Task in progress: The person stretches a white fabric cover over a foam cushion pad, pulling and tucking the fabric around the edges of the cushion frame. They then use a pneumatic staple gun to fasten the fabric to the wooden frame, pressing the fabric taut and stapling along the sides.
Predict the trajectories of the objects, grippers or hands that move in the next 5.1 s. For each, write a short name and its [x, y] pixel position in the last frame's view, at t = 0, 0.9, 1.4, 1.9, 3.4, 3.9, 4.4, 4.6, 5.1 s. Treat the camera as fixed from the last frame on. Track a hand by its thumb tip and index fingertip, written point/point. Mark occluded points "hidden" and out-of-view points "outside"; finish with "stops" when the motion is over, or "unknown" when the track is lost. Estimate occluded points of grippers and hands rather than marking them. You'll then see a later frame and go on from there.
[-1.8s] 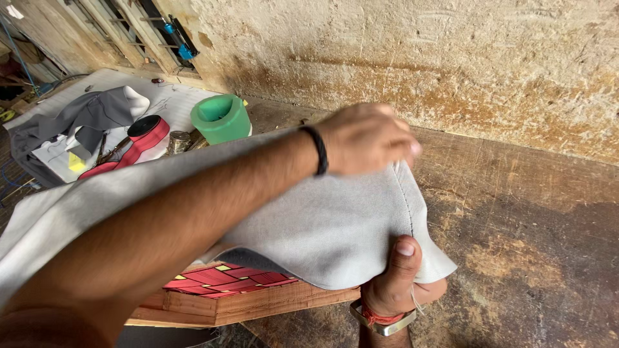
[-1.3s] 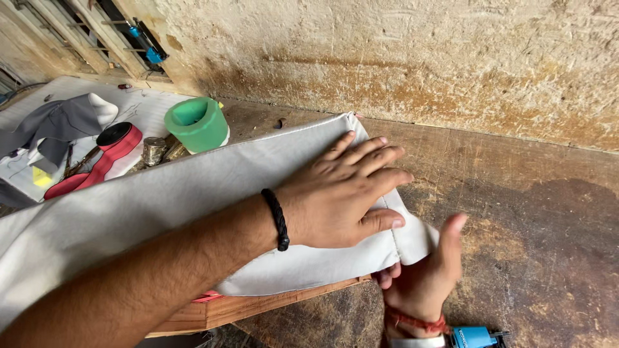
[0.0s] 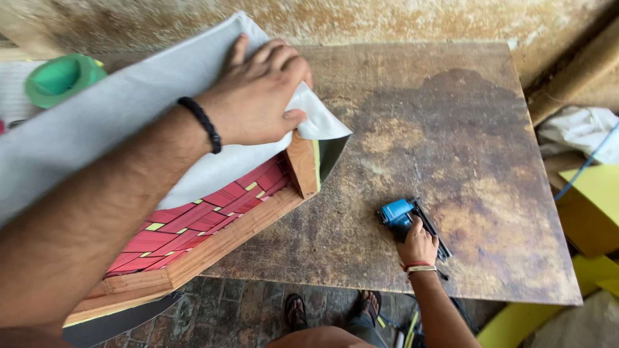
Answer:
white fabric cover: [126, 121] [69, 164] [73, 160] [44, 157] [36, 117] [7, 139] outside outside [40, 149]
blue pneumatic staple gun: [408, 222] [339, 163] [353, 171] [363, 226] hidden hidden [300, 258] stops
left hand: [298, 118]/[301, 81] [287, 120]/[300, 70] [290, 128]/[302, 68] [264, 156]/[236, 79] outside outside outside outside outside
right hand: [402, 239]/[416, 219] [322, 182]/[330, 156] [340, 194]/[344, 171] [352, 225]/[355, 209] [35, 282]/[38, 292] outside/[16, 249] outside/[1, 298] outside/[2, 280] [20, 269]/[26, 238]

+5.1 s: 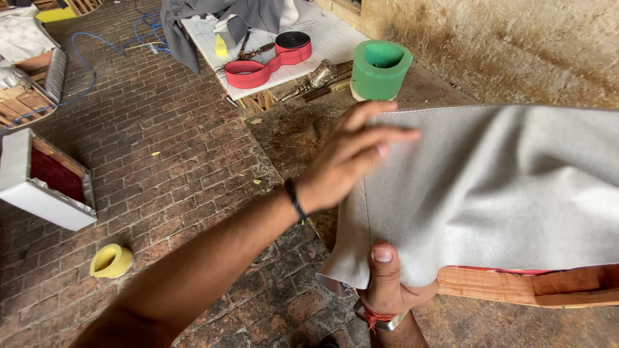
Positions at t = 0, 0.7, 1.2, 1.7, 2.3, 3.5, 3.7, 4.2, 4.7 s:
white fabric cover: [503, 189] [528, 200] [505, 179] [514, 178] [573, 209] [579, 210] [580, 219] [595, 237] outside
blue pneumatic staple gun: outside outside outside outside outside [386, 326] [397, 333] outside outside
left hand: [383, 146]/[406, 138] [368, 276]/[357, 187] [339, 237]/[335, 255] [326, 246]/[355, 245] [364, 233]/[383, 199] [370, 231]/[401, 206] [374, 241]/[405, 212] [387, 258]/[403, 217] [375, 265]/[373, 231]
right hand: [385, 247]/[396, 223] [381, 249]/[378, 236] [386, 246]/[368, 245] [379, 237]/[369, 234] [448, 315]/[455, 314] [362, 324]/[381, 305] [370, 332]/[392, 325] [394, 345]/outside outside

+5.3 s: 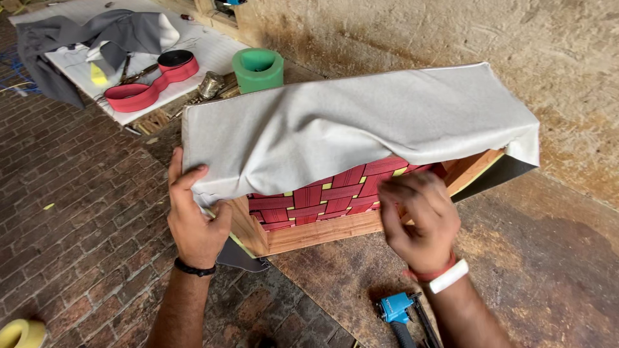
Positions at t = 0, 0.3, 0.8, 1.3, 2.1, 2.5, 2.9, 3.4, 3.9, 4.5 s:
white fabric cover: [353, 121] [349, 100] [333, 58] [345, 65] outside [334, 102] [345, 125] [354, 126] [365, 115] [383, 118]
wooden cushion frame with red webbing: [334, 198] [320, 195] [324, 160] [328, 167] [325, 131] [350, 181] [375, 217] stops
left hand: [221, 193]/[199, 168] [218, 190]/[198, 158] [261, 240]/[248, 226] [278, 251]/[292, 254] [316, 36]/outside [422, 136]/[470, 123] [457, 159]/[459, 153] [465, 157]/[458, 158] [450, 145]/[445, 152] [482, 176]/[455, 170]
right hand: [389, 198]/[388, 195] [323, 146]/[307, 96] [313, 73]/[303, 51] [311, 79]/[309, 64] [396, 199]/[398, 195] [355, 244]/[350, 239] [488, 209]/[478, 192] [538, 168]/[496, 189] [489, 192]/[457, 203] [503, 195]/[467, 180]

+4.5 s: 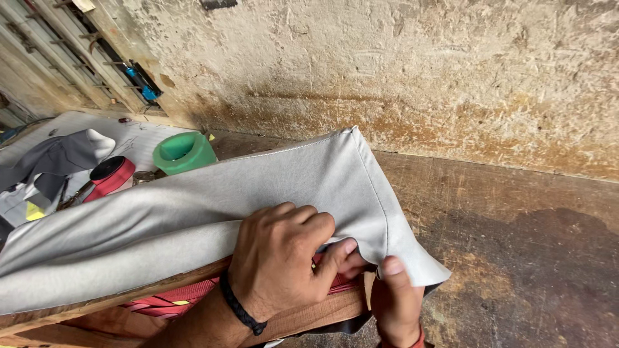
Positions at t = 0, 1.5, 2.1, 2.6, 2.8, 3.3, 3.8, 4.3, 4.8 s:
white fabric cover: [203, 213] [202, 211] [190, 230] [206, 225] [207, 224] [205, 226] [205, 227] [212, 215] [205, 205]
blue pneumatic staple gun: outside outside outside outside outside [449, 343] [442, 334] outside outside
left hand: [352, 242]/[318, 244] [407, 243]/[413, 205] [407, 249]/[425, 196] [409, 254]/[427, 199] [406, 256]/[424, 201] [380, 231]/[419, 200] [389, 248]/[416, 201] [220, 283]/[206, 221] [62, 299]/[45, 265]
right hand: [395, 251]/[360, 237] [403, 254]/[386, 242] outside outside outside [416, 338]/[423, 311] [422, 343]/[430, 329] outside outside/[175, 322]

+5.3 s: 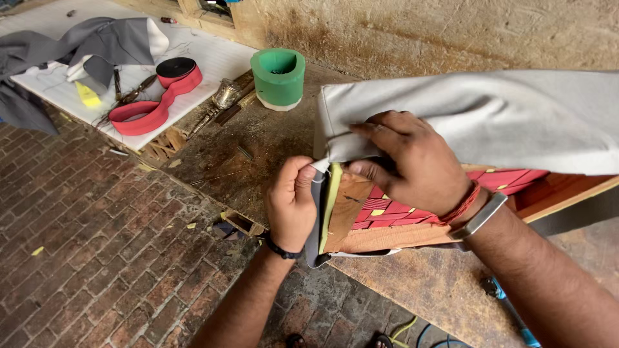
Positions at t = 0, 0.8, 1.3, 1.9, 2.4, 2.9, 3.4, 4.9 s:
white fabric cover: [474, 116] [461, 98] [454, 116] [445, 127] [429, 131] [426, 123] [437, 126] [456, 122]
blue pneumatic staple gun: [508, 304] [508, 304] [508, 304] [508, 304] [508, 304] [508, 304] [508, 304] [359, 242]
left hand: [310, 165]/[315, 167] [349, 174]/[329, 168] [344, 179]/[337, 186] [315, 201]/[310, 203] [339, 81]/[360, 81] [341, 172]/[346, 150] [341, 183]/[342, 143] [338, 178]/[348, 141]
right hand: [356, 167]/[357, 127] [365, 168]/[355, 157] [375, 212]/[388, 216] [359, 175]/[350, 177] [353, 192]/[339, 197] [348, 187]/[339, 172] [351, 213]/[347, 222] [351, 255]/[364, 226]

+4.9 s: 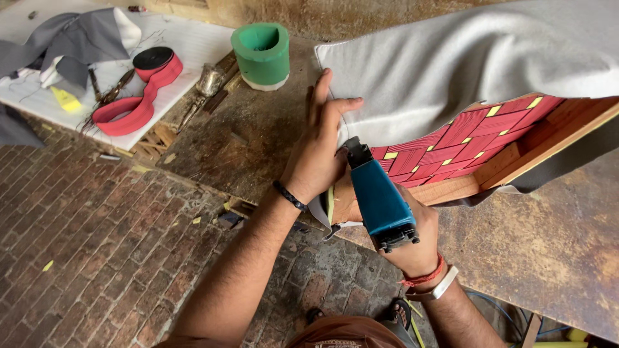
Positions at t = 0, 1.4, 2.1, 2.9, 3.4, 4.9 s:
white fabric cover: [464, 68] [481, 43] [495, 37] [488, 101] [495, 103] [457, 64]
blue pneumatic staple gun: [379, 201] [588, 242] [588, 242] [588, 242] [588, 242] [463, 231]
left hand: [347, 144]/[355, 103] [456, 79]/[457, 70] [493, 109]/[470, 95] outside/[449, 35] [531, 66]/[556, 40] [471, 107]/[506, 47]
right hand: [370, 216]/[380, 187] [483, 209]/[487, 192] [502, 107]/[501, 80] [541, 162]/[538, 141] [534, 161]/[542, 147] [458, 218]/[459, 230]

